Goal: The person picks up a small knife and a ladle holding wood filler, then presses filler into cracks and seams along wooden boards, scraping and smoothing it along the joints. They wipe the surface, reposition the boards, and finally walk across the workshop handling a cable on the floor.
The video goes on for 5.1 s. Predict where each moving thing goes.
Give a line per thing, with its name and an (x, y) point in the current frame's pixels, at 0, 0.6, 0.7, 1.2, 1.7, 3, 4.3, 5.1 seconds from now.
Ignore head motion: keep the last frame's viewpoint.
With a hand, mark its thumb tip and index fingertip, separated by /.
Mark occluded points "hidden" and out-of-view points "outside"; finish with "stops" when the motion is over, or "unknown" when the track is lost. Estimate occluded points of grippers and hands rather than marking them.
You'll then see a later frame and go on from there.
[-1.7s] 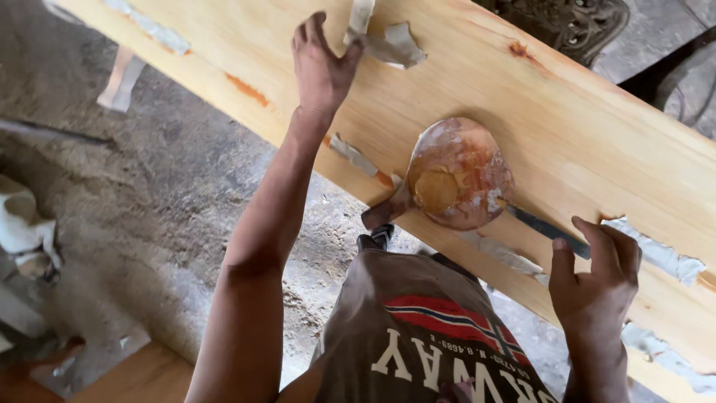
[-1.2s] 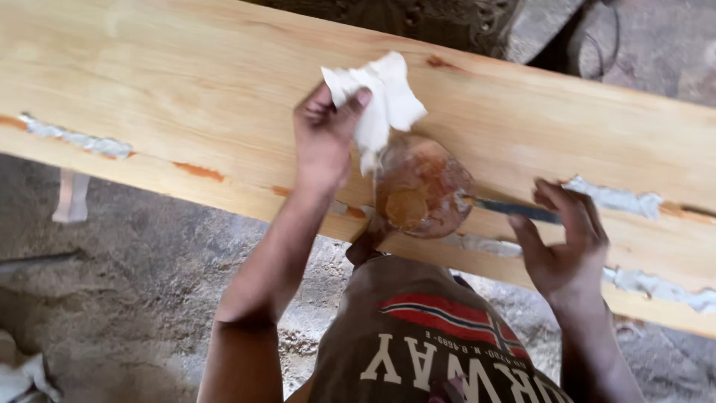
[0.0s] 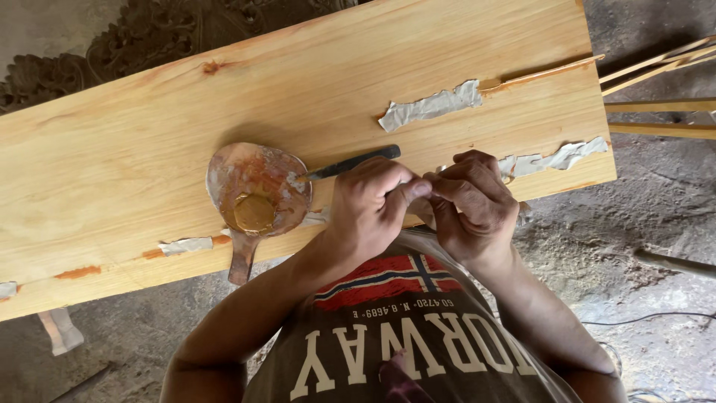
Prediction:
large white cloth scrap: (423, 207) (447, 165) (432, 146) (405, 131) (376, 116) stops
small torn white cloth patch: hidden (495, 145) (515, 132) (508, 99) (490, 93) hidden hidden (482, 88)
left hand: (426, 180)/(416, 187) (449, 150)/(444, 143) (432, 137)/(430, 130) (338, 92)/(335, 63) (465, 104)/(449, 93) (479, 126)/(472, 103) (468, 141)/(470, 106) (449, 112)/(439, 47)
right hand: (424, 185)/(427, 184) (492, 144)/(492, 145) (515, 133)/(512, 135) (522, 95)/(522, 93) (504, 90)/(499, 100) (495, 119)/(495, 89) (484, 125)/(494, 101) (527, 132)/(530, 117)

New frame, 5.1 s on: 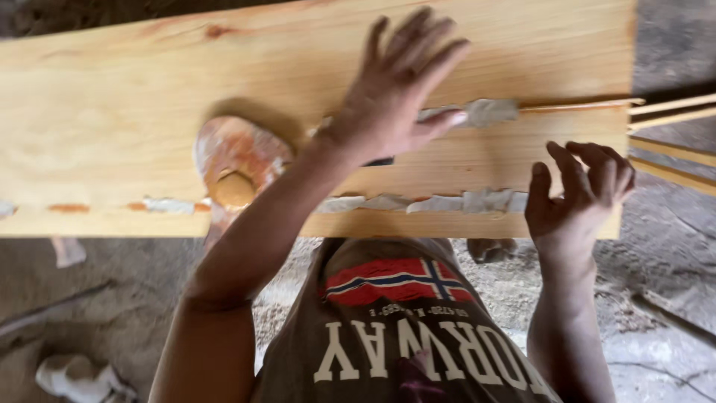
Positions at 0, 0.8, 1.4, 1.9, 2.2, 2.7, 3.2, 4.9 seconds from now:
small dark knife: (378, 161) (362, 162) (565, 135) (623, 119) (684, 129) (708, 129) (590, 64) (622, 142)
large white cloth scrap: (321, 127) (60, 189) hidden hidden hidden hidden hidden hidden
left hand: (456, 129)/(461, 55) (90, 190)/(21, 161) (456, 199)/(444, 163) (494, 190)/(481, 148) (487, 200)/(474, 160) (486, 206)/(476, 171) (336, 243)/(331, 226) unknown
right hand: (537, 167)/(545, 151) (396, 169)/(391, 165) (598, 159)/(589, 136) (657, 126)/(643, 115) outside/(706, 134) outside (631, 91)/(620, 81) (641, 192)/(640, 180)

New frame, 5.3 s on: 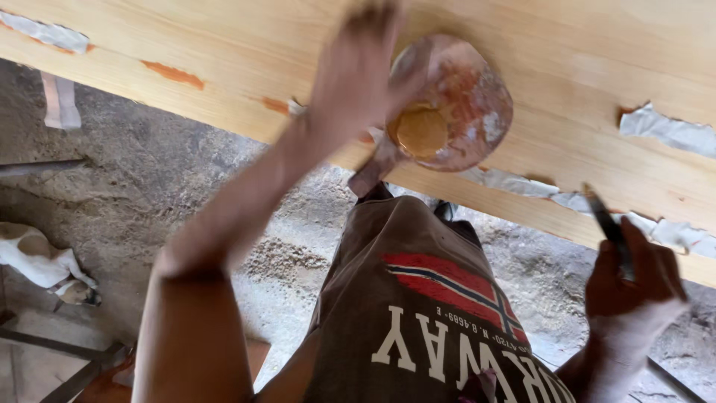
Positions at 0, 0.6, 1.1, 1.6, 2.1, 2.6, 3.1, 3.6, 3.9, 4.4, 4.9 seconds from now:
wooden paddle with orange filler: (450, 104) (433, 107) (217, 51) (49, 78) outside outside outside (212, 160) (324, 245) (384, 319) (423, 343)
small dark knife: (606, 224) (530, 129) (392, 124) (108, 110) (73, 62) outside outside (269, 250) (330, 365) (364, 360) (399, 359)
right hand: (623, 246)/(631, 228) (546, 151)/(553, 144) (421, 131)/(431, 123) (175, 112)/(177, 98) (140, 51)/(141, 39) outside (47, 207)/(52, 207) (274, 258)/(277, 247) (319, 359)/(326, 353) (350, 359)/(355, 357) (387, 353)/(391, 349)

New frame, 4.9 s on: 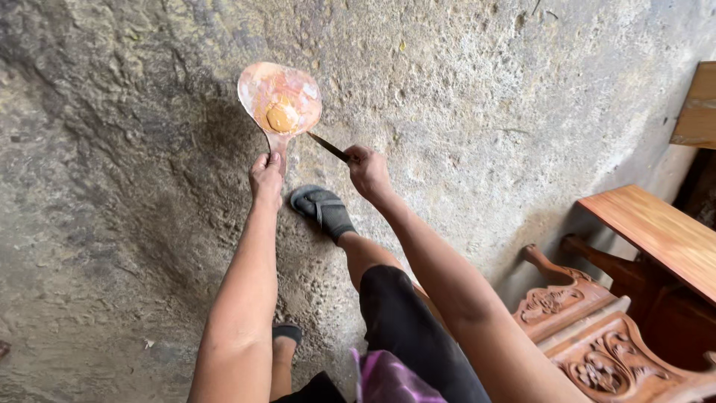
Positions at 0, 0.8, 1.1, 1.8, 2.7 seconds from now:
wooden paddle with orange filler: (280, 100) (265, 113) (265, 113) hidden hidden
small dark knife: (331, 149) (281, 169) (221, 321) hidden hidden
left hand: (280, 127)/(286, 131) (222, 291)/(218, 280) outside outside outside
right hand: (348, 155)/(339, 147) (299, 178)/(298, 168) (170, 381)/(166, 359) outside outside

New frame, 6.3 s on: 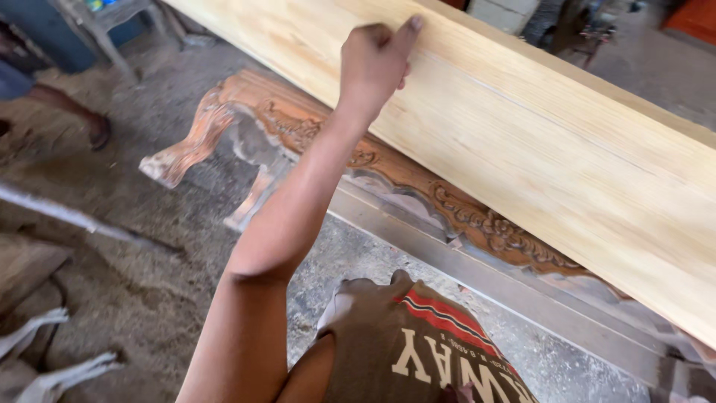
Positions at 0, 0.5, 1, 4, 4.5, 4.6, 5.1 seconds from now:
long pale wooden board: (526, 146) (583, 176) (587, 171) (422, 148) (478, 189) stops
left hand: (418, 19)/(400, 55) (522, 109)/(520, 12) (525, 102)/(512, 20) (229, 31)/(221, 50) (378, 109)/(378, 79) (404, 131)/(409, 104) (490, 292)/(478, 283)

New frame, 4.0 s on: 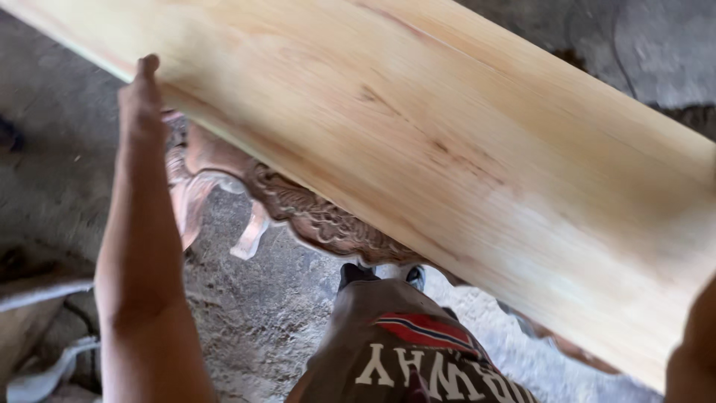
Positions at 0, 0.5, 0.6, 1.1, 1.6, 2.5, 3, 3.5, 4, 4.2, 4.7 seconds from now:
long pale wooden board: (459, 151) (534, 207) stops
left hand: (153, 50)/(151, 70) (412, 156)/(410, 109) (455, 196)/(461, 154) outside outside outside outside outside outside outside outside

